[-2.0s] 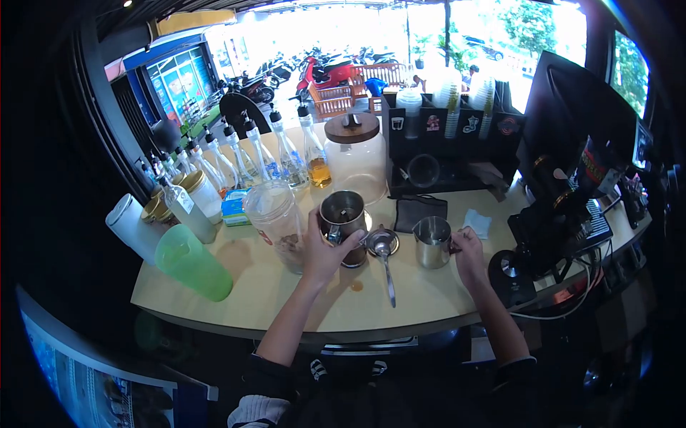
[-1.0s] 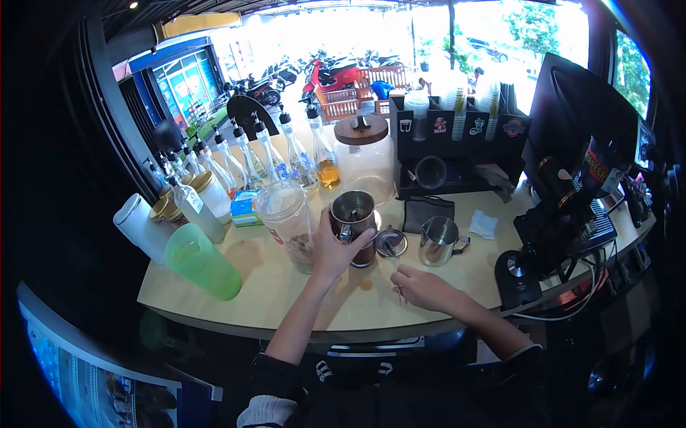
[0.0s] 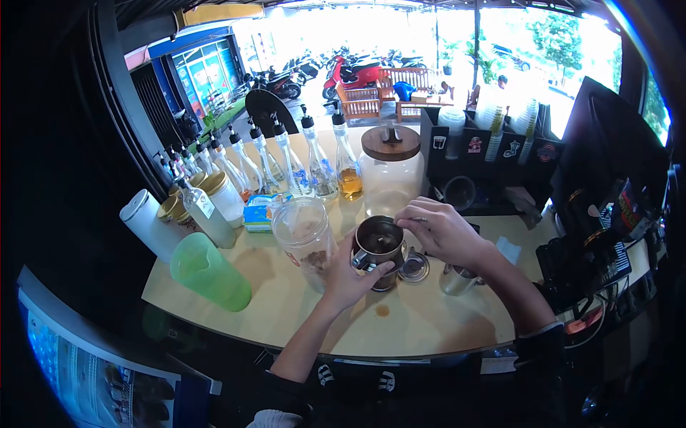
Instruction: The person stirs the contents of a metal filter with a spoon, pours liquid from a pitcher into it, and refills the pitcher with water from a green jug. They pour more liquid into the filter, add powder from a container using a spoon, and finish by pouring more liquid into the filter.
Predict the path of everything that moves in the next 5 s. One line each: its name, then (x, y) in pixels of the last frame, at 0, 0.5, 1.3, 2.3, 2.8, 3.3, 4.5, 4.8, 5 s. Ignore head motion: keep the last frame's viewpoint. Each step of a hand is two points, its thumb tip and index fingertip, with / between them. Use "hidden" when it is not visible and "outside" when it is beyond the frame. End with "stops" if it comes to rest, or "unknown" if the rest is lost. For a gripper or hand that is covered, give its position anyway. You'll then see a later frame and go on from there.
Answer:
metal spoon: (401, 224) (396, 225) (404, 233) (414, 237) (417, 230) (420, 222) (407, 208) (409, 208) (414, 208)
left hand: (392, 264)/(367, 225) (391, 256)/(356, 200) (394, 259)/(364, 198) (387, 262)/(376, 200) (385, 261)/(382, 208) (384, 261)/(389, 212) (377, 259)/(386, 202) (379, 255)/(385, 198) unknown
right hand: (404, 224)/(401, 221) (401, 232)/(399, 225) (407, 240)/(404, 231) (421, 246)/(413, 239) (420, 234)/(408, 231) (428, 213)/(417, 216) (405, 214)/(398, 215) (407, 207)/(404, 208) (407, 214)/(400, 213)

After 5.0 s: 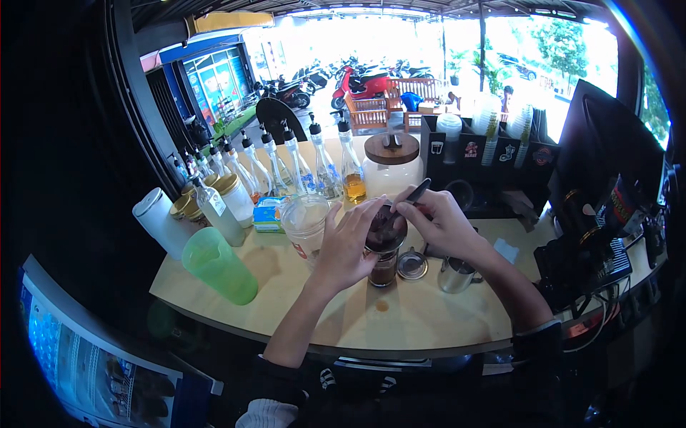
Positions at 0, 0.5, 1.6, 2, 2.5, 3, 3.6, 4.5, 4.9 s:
metal spoon: (406, 201) (402, 211) (427, 275) (417, 286) stops
small steel pitcher: (457, 273) (457, 273) (457, 273) (457, 273) (457, 273) (459, 268) (439, 200) (417, 189) (417, 190)
right hand: (400, 206)/(395, 206) (401, 214)/(396, 214) (430, 288)/(427, 277) (425, 303)/(417, 292) (475, 272)/(475, 263) (479, 262)/(478, 270) (452, 178)/(463, 187) (416, 174)/(434, 172) (413, 176)/(432, 174)

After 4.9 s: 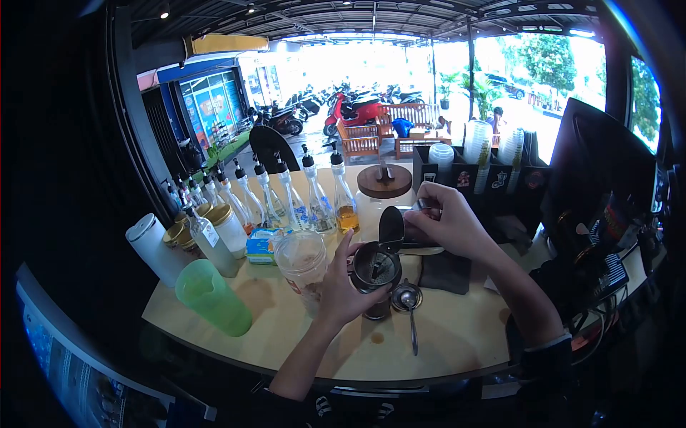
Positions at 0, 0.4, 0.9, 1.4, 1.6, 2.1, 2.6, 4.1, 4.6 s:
small steel pitcher: (411, 229) (407, 228) (404, 232) (401, 228) (406, 227) (408, 233) (415, 235) (451, 299) (446, 299)
right hand: (406, 213)/(426, 210) (403, 211)/(422, 206) (402, 211)/(421, 208) (394, 209)/(409, 203) (400, 208)/(415, 203) (402, 215)/(416, 207) (410, 216)/(426, 211) (469, 283)/(474, 290) (466, 286)/(467, 294)

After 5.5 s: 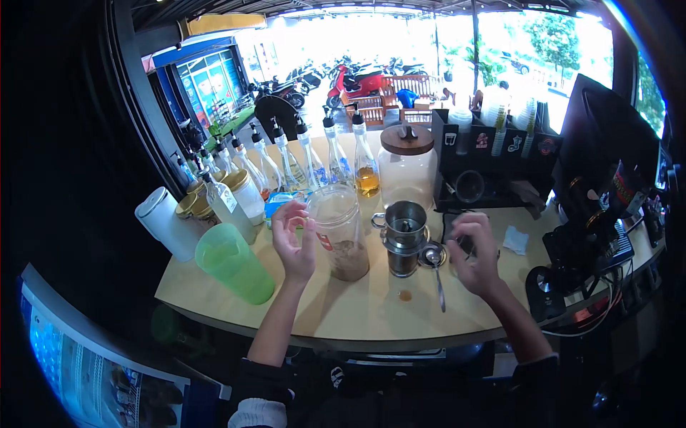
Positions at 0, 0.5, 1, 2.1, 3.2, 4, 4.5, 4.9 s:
translucent plastic spoon: hidden hidden hidden hidden hidden (343, 216) (374, 189) (431, 193)
left hand: (326, 225)/(298, 196) (358, 270)/(338, 230) unknown
right hand: (451, 239)/(456, 229) (331, 216)/(332, 215) (342, 241)/(342, 235) (350, 232)/(351, 232) (349, 233)/(351, 232) (356, 206)/(349, 207) (405, 186)/(394, 185) (453, 198)/(445, 195)

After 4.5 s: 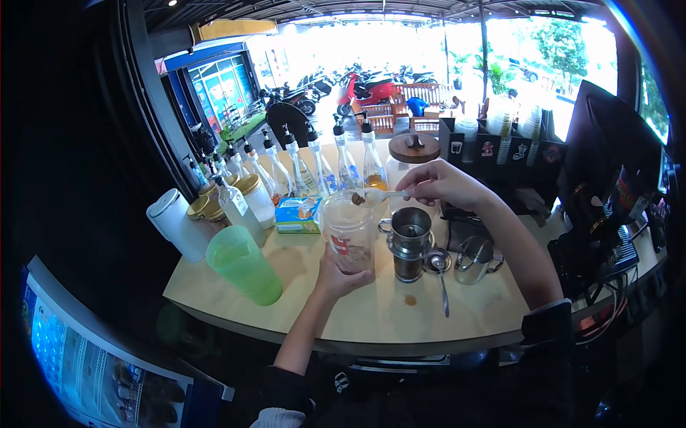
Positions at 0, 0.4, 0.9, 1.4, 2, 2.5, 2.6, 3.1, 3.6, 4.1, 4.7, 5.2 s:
small steel pitcher: (473, 261) (473, 261) (473, 261) (473, 261) (473, 261) (473, 261) (473, 261) (473, 261) (473, 261) (469, 257) (450, 204) (444, 201)
translucent plastic spoon: (381, 195) (434, 201) (436, 210) (432, 215) (427, 219) (388, 189) (366, 192) (349, 199) hidden hidden (356, 239) (356, 239)
right hand: (410, 192)/(400, 191) (457, 204)/(449, 201) (461, 213)/(450, 205) (459, 221)/(447, 214) (461, 232)/(440, 220) (428, 204)/(413, 193) (401, 199)/(386, 189) (379, 201)/(368, 199) (497, 241)/(498, 236) (492, 243)/(491, 253) (453, 176)/(466, 183) (440, 176)/(456, 177)

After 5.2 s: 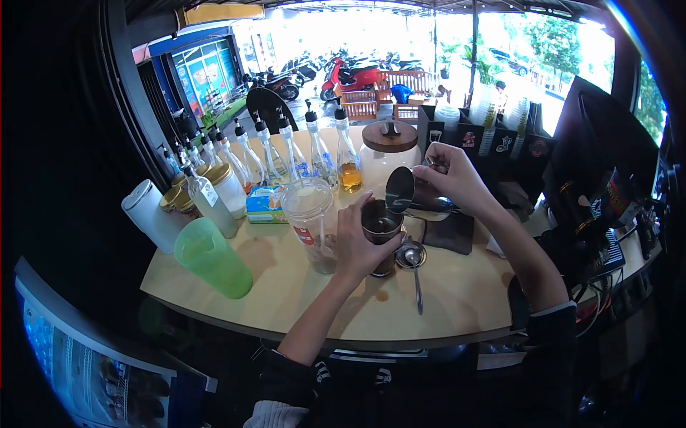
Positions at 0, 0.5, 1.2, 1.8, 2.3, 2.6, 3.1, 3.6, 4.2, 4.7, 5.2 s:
small steel pitcher: (418, 195) (417, 195) (414, 193) (414, 190) (418, 188) (417, 187) (418, 183) (415, 186) (410, 183) (418, 184) (408, 188)
right hand: (413, 168)/(431, 169) (412, 169)/(429, 170) (409, 166)/(427, 167) (407, 163)/(420, 164) (412, 161)/(429, 161) (409, 160)/(425, 159) (411, 156)/(428, 156) (408, 159)/(426, 158) (404, 156)/(420, 155) (412, 157)/(428, 156) (402, 161)/(420, 160)

